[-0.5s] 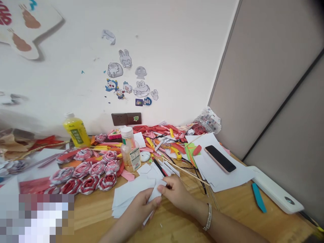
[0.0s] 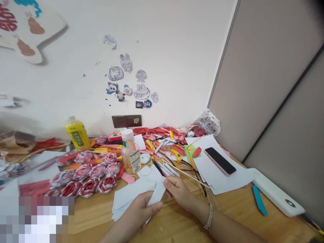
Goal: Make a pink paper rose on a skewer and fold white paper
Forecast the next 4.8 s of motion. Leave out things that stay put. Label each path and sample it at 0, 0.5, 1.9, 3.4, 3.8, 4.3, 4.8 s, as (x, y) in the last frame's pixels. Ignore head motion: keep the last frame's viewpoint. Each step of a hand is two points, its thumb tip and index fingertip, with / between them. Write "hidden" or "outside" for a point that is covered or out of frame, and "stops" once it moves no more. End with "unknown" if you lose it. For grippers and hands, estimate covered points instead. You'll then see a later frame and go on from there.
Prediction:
folded white paper strip: (155, 198) (154, 201) (154, 200) (155, 207) (155, 211) stops
left hand: (166, 202)/(160, 209) (158, 187)/(165, 202) (159, 187)/(154, 196) (160, 189)/(160, 198) (160, 191)/(160, 199) (159, 189)/(160, 196) (158, 187)/(160, 194)
right hand: (163, 181)/(169, 192) (163, 181)/(167, 194) (162, 180)/(159, 193) (158, 186)/(165, 193) (160, 184)/(168, 193) (160, 186)/(167, 195) (158, 187)/(166, 198)

